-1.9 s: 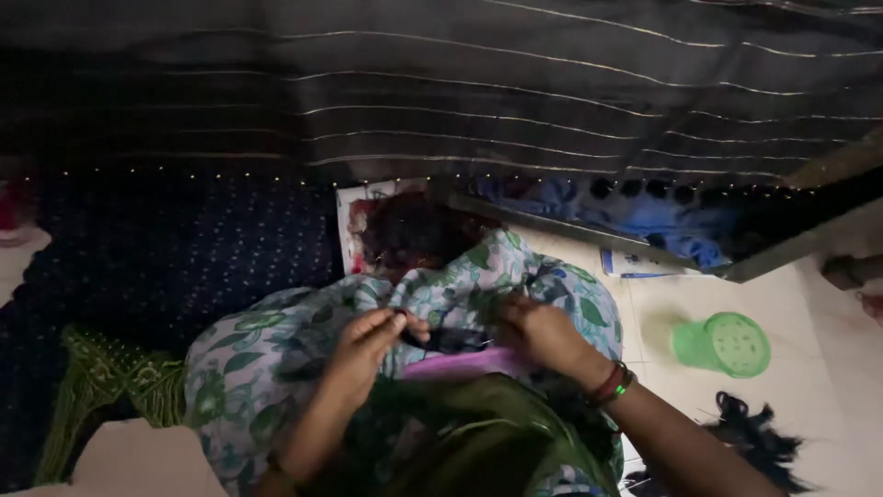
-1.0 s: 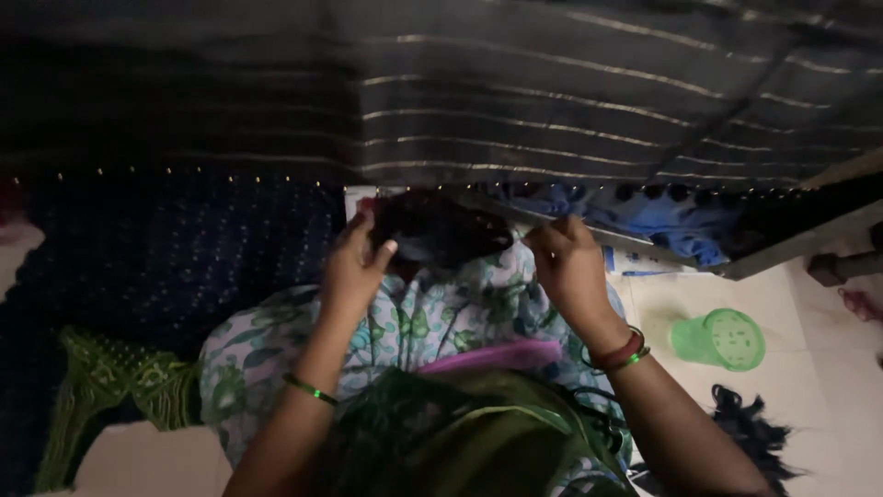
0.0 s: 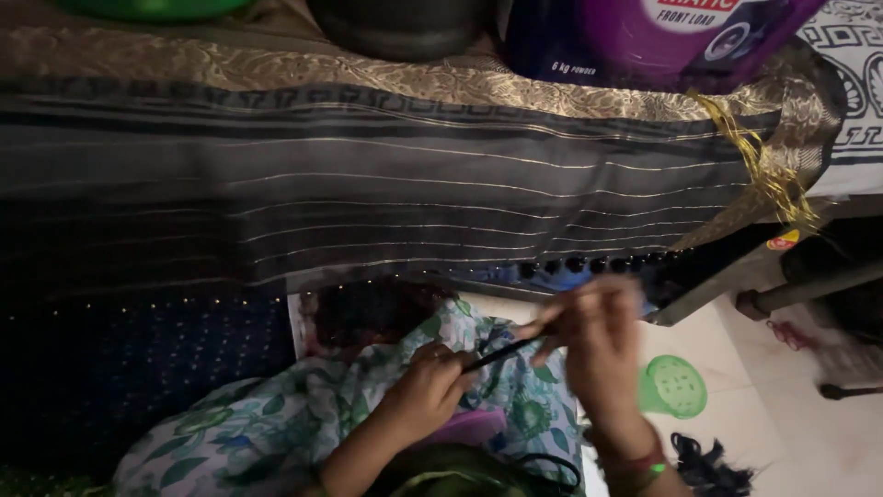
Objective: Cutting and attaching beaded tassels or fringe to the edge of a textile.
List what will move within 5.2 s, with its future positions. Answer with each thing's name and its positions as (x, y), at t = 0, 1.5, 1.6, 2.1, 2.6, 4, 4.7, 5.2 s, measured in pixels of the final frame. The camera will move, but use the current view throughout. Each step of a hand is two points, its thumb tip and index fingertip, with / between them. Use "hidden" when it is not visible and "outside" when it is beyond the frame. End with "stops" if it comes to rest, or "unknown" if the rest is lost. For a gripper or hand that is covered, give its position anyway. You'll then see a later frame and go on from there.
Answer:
black tassel thread bundle: (499, 353) (536, 334) (535, 335) (535, 336) (537, 338) (537, 341) (540, 341) (540, 349)
black saree with gold stripes: (421, 186) (471, 200) (470, 200) stops
left hand: (474, 378)/(469, 378) (527, 349)/(525, 343) (528, 351)/(526, 345) (528, 352)/(527, 348) (531, 354)/(532, 349) stops
right hand: (593, 294)/(585, 288) (570, 341)/(558, 326) (571, 339)/(558, 324) (569, 333)/(557, 321) (569, 332)/(558, 321) (569, 336)/(558, 328) (567, 334)/(553, 322) (562, 354)/(551, 339)

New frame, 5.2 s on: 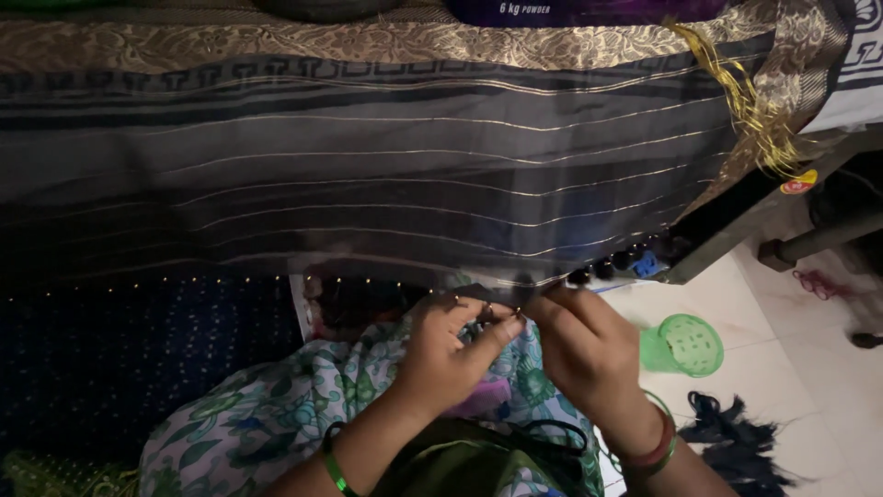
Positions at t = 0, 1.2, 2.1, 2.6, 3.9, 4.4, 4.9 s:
black tassel thread bundle: (521, 312) (524, 307) (538, 298) (529, 302) (603, 237) (629, 236) (583, 363)
black saree with gold stripes: (435, 168) (431, 169) (419, 166) (422, 164) (415, 155) (411, 157) (430, 170)
left hand: (514, 324)/(515, 319) (514, 327)/(505, 327) (531, 277)/(551, 291) (529, 272)/(539, 287) (527, 294)/(533, 302) (518, 300)/(525, 307) (500, 310)/(507, 299)
right hand: (544, 315)/(530, 300) (559, 314)/(554, 309) (564, 298)/(579, 301) (565, 286)/(577, 282) (738, 153)/(766, 161) (822, 147)/(822, 143) (742, 370)/(711, 380)

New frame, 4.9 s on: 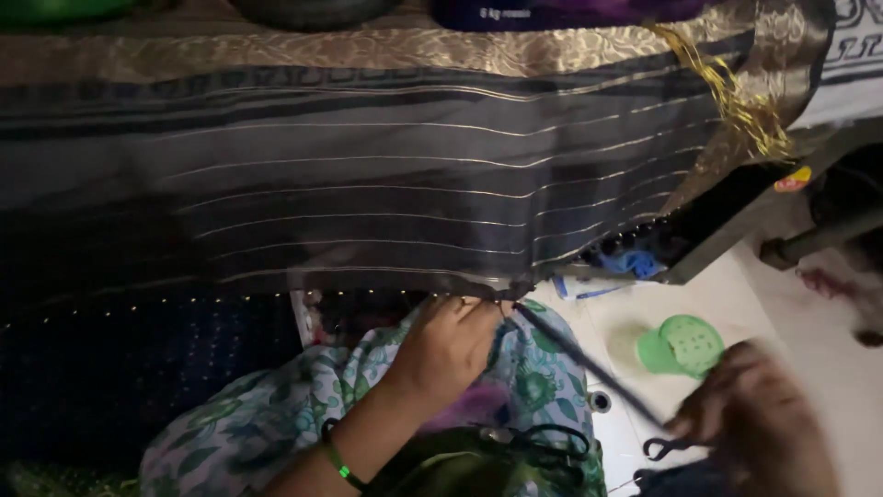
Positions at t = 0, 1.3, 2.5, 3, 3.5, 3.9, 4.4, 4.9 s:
black tassel thread bundle: (586, 363) (512, 295) (499, 316) (492, 320) (495, 323) (495, 339) (500, 315) (522, 321)
black saree with gold stripes: (428, 173) (415, 149) (415, 169) (412, 158) (418, 161) (410, 158) (423, 167) (417, 165)
left hand: (500, 312)/(508, 300) (509, 295)/(509, 291) (476, 309)/(486, 294) (484, 301)/(501, 304) (485, 297)/(484, 283) (500, 299)/(502, 290) (493, 296)/(489, 288) (508, 300)/(511, 300)
right hand: (749, 368)/(717, 378) (541, 289)/(536, 275) (507, 309)/(499, 338) (501, 352)/(489, 343) (507, 297)/(492, 308) (523, 308)/(513, 304) (518, 300)/(502, 312) (538, 316)/(538, 310)

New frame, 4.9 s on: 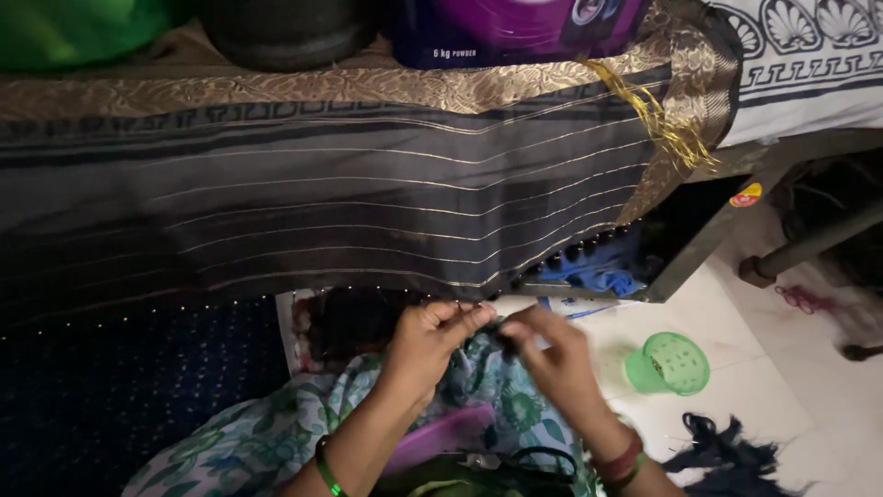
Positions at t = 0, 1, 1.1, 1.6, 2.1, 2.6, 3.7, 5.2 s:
black tassel thread bundle: (499, 335) (469, 326) (468, 324) (477, 330) (466, 349) (454, 326) (460, 319) (461, 331)
black saree with gold stripes: (393, 191) (385, 189) (384, 188) (380, 185) (387, 170) (380, 168) (378, 164) (375, 170)
bunch of gold threads: (655, 117) (655, 117) (618, 107) (577, 146) (677, 103) stops
single gold thread strand: hidden hidden hidden (537, 274) (516, 333) hidden (498, 334) (476, 308)
left hand: (484, 315)/(488, 316) (476, 310)/(476, 311) (475, 309)/(477, 306) (483, 309)/(489, 312) (464, 295)/(483, 302) (456, 290)/(469, 296) (461, 289)/(475, 295) (476, 317)/(480, 316)
right hand: (514, 330)/(514, 324) (677, 73)/(682, 84) (636, 83)/(649, 103) (553, 296)/(550, 308) (555, 364)/(553, 360) (784, 350)/(749, 332) (530, 380)/(521, 374) (521, 333)/(512, 311)

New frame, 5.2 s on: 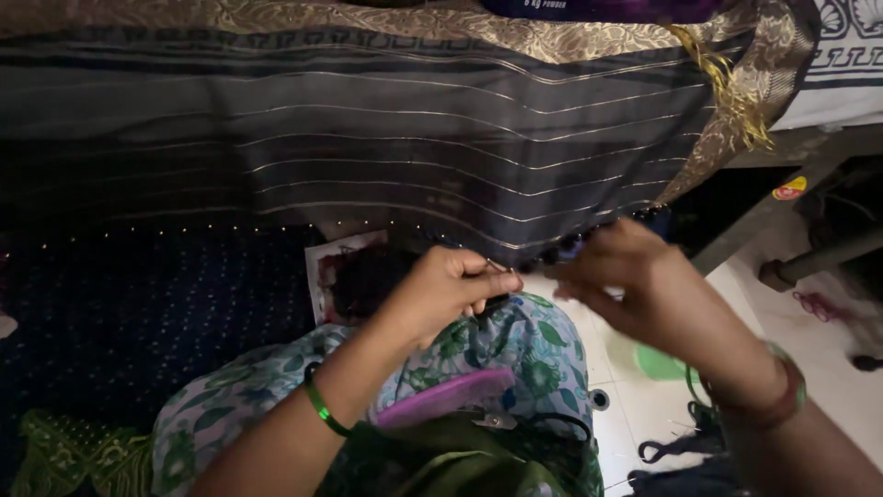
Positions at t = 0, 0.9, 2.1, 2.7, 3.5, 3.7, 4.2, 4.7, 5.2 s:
black tassel thread bundle: (497, 297) (497, 269) (491, 273) (494, 272) (507, 275) (503, 295) (510, 269) (515, 282) (517, 305)
single gold thread strand: (517, 273) hidden hidden hidden (521, 262) (519, 274) (518, 256) (530, 259) (511, 253)
left hand: (514, 284)/(516, 285) (503, 263)/(498, 259) (503, 268)/(502, 265) (509, 262)/(501, 250) (521, 270)/(510, 262) (504, 252)/(496, 248) (507, 252)/(496, 247) (524, 266)/(521, 257) (509, 257)/(507, 256)
right hand: (564, 298)/(559, 276) (503, 245)/(506, 237) (525, 246)/(534, 232) (523, 263)/(514, 249) (534, 254)/(527, 252) (534, 259)/(527, 254) (531, 256)/(526, 253) (553, 267)/(553, 264) (533, 274)/(521, 258)

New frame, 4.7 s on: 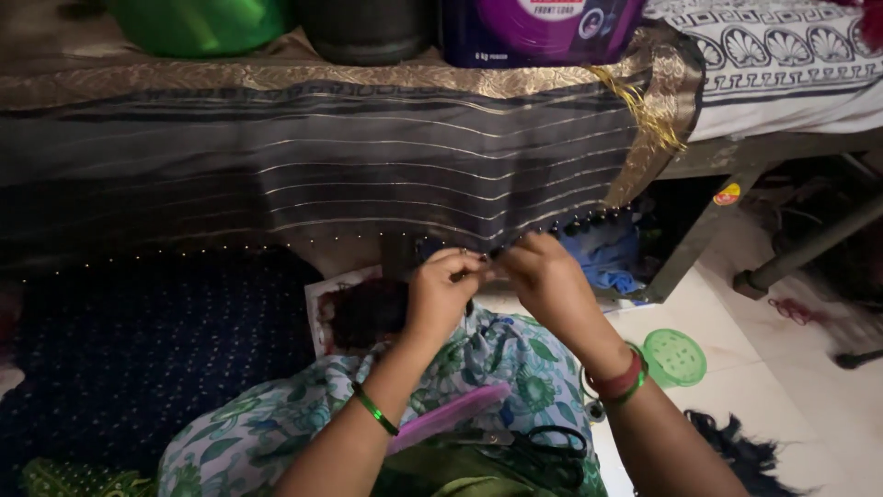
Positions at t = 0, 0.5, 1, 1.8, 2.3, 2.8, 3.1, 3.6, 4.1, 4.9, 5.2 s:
black tassel thread bundle: (477, 287) (479, 305) (476, 273) (482, 290) (479, 271) (467, 292) (463, 288) (464, 298) (488, 287) (463, 272) (461, 280)
single gold thread strand: (488, 265) (469, 260) (482, 263) (482, 259) (481, 253) (481, 258) (466, 250) (491, 267) (490, 264) (457, 260) (466, 252)
left hand: (485, 274)/(482, 266) (472, 267)/(471, 266) (481, 279)/(475, 275) (461, 263)/(465, 250) (469, 254)/(461, 261) (479, 261)/(480, 260) (466, 259)/(456, 257) (487, 268)/(483, 265) (470, 257)/(469, 256) (455, 275)/(454, 277) (464, 264)/(459, 263)
right hand: (506, 268)/(506, 265) (485, 273)/(470, 258) (494, 254)/(495, 253) (497, 265)/(498, 259) (507, 264)/(492, 250) (494, 254)/(490, 231) (481, 268)/(467, 250) (499, 278)/(497, 263) (511, 259)/(518, 262) (491, 372)/(490, 363) (571, 464)/(549, 441)

